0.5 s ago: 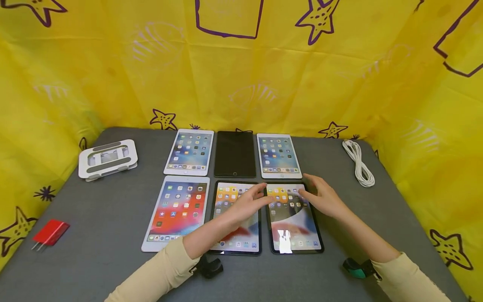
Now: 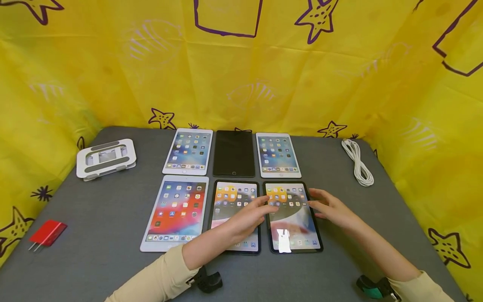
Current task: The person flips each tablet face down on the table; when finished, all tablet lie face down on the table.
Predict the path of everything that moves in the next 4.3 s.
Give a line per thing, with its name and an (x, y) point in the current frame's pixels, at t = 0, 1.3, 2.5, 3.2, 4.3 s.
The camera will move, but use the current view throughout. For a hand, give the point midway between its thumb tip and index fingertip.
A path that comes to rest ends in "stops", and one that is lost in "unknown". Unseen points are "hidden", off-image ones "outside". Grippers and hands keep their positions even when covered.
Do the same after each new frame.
silver tablet with black bezel: (291, 215) (304, 213) (290, 207) (283, 206) (274, 206)
left hand: (271, 203) (272, 206) (283, 206) (292, 217) (273, 222)
right hand: (307, 197) (316, 188) (290, 177) (280, 169) (265, 170)

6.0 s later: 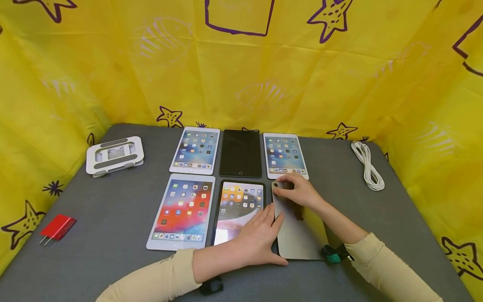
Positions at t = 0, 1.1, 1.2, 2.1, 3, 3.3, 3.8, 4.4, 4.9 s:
left hand: (283, 240) (284, 242) (284, 242) (220, 203) (211, 201) (211, 200) (215, 194) (228, 192) (244, 194)
right hand: (273, 187) (276, 190) (276, 189) (268, 198) (267, 202) (266, 203) (254, 205) (244, 206) (249, 179)

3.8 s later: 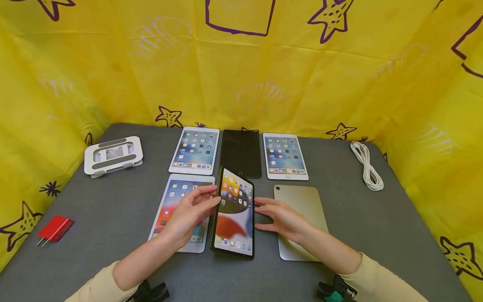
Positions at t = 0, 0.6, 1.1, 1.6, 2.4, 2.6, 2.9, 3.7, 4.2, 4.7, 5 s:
silver tablet with black bezel: (235, 211) (237, 210) (248, 210) (249, 210) (253, 211) (255, 211) (261, 213) (256, 217) (245, 218) stops
left hand: (215, 194) (228, 192) (245, 195) (248, 197) (238, 203) (237, 204) (237, 203) (226, 203) (221, 201) stops
right hand: (254, 205) (244, 206) (249, 180) (245, 168) (253, 169) (257, 171) (267, 178) (275, 194) (269, 201) (267, 203) (265, 204)

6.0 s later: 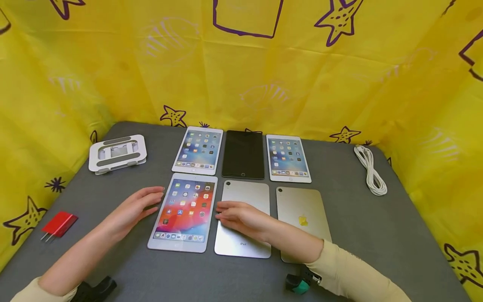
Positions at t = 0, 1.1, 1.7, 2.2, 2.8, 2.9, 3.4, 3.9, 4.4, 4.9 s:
gold tablet with white bezel and red wallpaper: (185, 211) (180, 207) (191, 204) (193, 205) (197, 203) (198, 203) (204, 202) (212, 204) (207, 206) (193, 209)
left hand: (158, 192) (157, 185) (184, 181) (189, 182) (195, 184) (196, 185) (204, 217) (212, 234) (216, 237) (207, 241)
right hand: (216, 210) (207, 211) (202, 212) (198, 167) (195, 158) (196, 158) (202, 160) (211, 161) (217, 168) (213, 181)

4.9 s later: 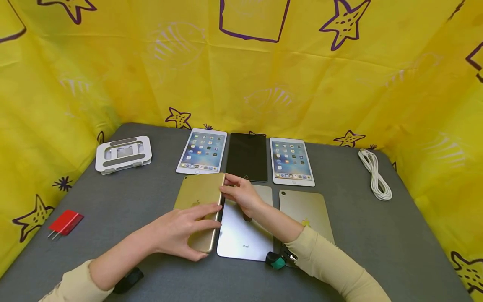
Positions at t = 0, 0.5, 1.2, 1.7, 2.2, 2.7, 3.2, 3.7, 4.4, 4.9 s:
gold tablet with white bezel and red wallpaper: (196, 211) (189, 212) stops
left hand: (210, 242) (204, 243) (203, 247) (202, 246) (205, 239) (193, 172) (172, 154) (169, 154) (176, 150) (187, 143)
right hand: (216, 183) (214, 191) (214, 194) (210, 197) (212, 197) (219, 168) (217, 163) (215, 166) (213, 168) (208, 169)

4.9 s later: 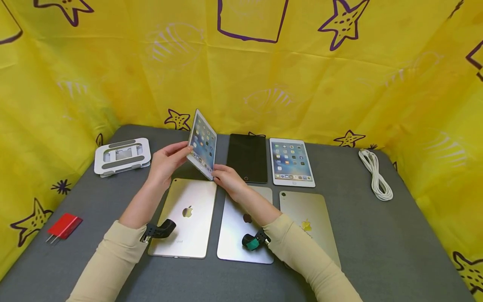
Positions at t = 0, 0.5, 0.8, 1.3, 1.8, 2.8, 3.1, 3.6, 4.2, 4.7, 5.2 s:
gold tablet with white bezel and blue wallpaper: (202, 143) (209, 142) (210, 142) (213, 142) (220, 144) (217, 150) (212, 151) (204, 153) stops
left hand: (186, 145) (199, 141) (203, 141) (206, 143) (205, 154) (193, 158) (187, 157) (180, 157) (179, 158) (195, 156) (221, 168)
right hand: (207, 170) (211, 153) (211, 133) (205, 135) (215, 136) (230, 150) (225, 154) (219, 159) (217, 161) (230, 153) (260, 160)

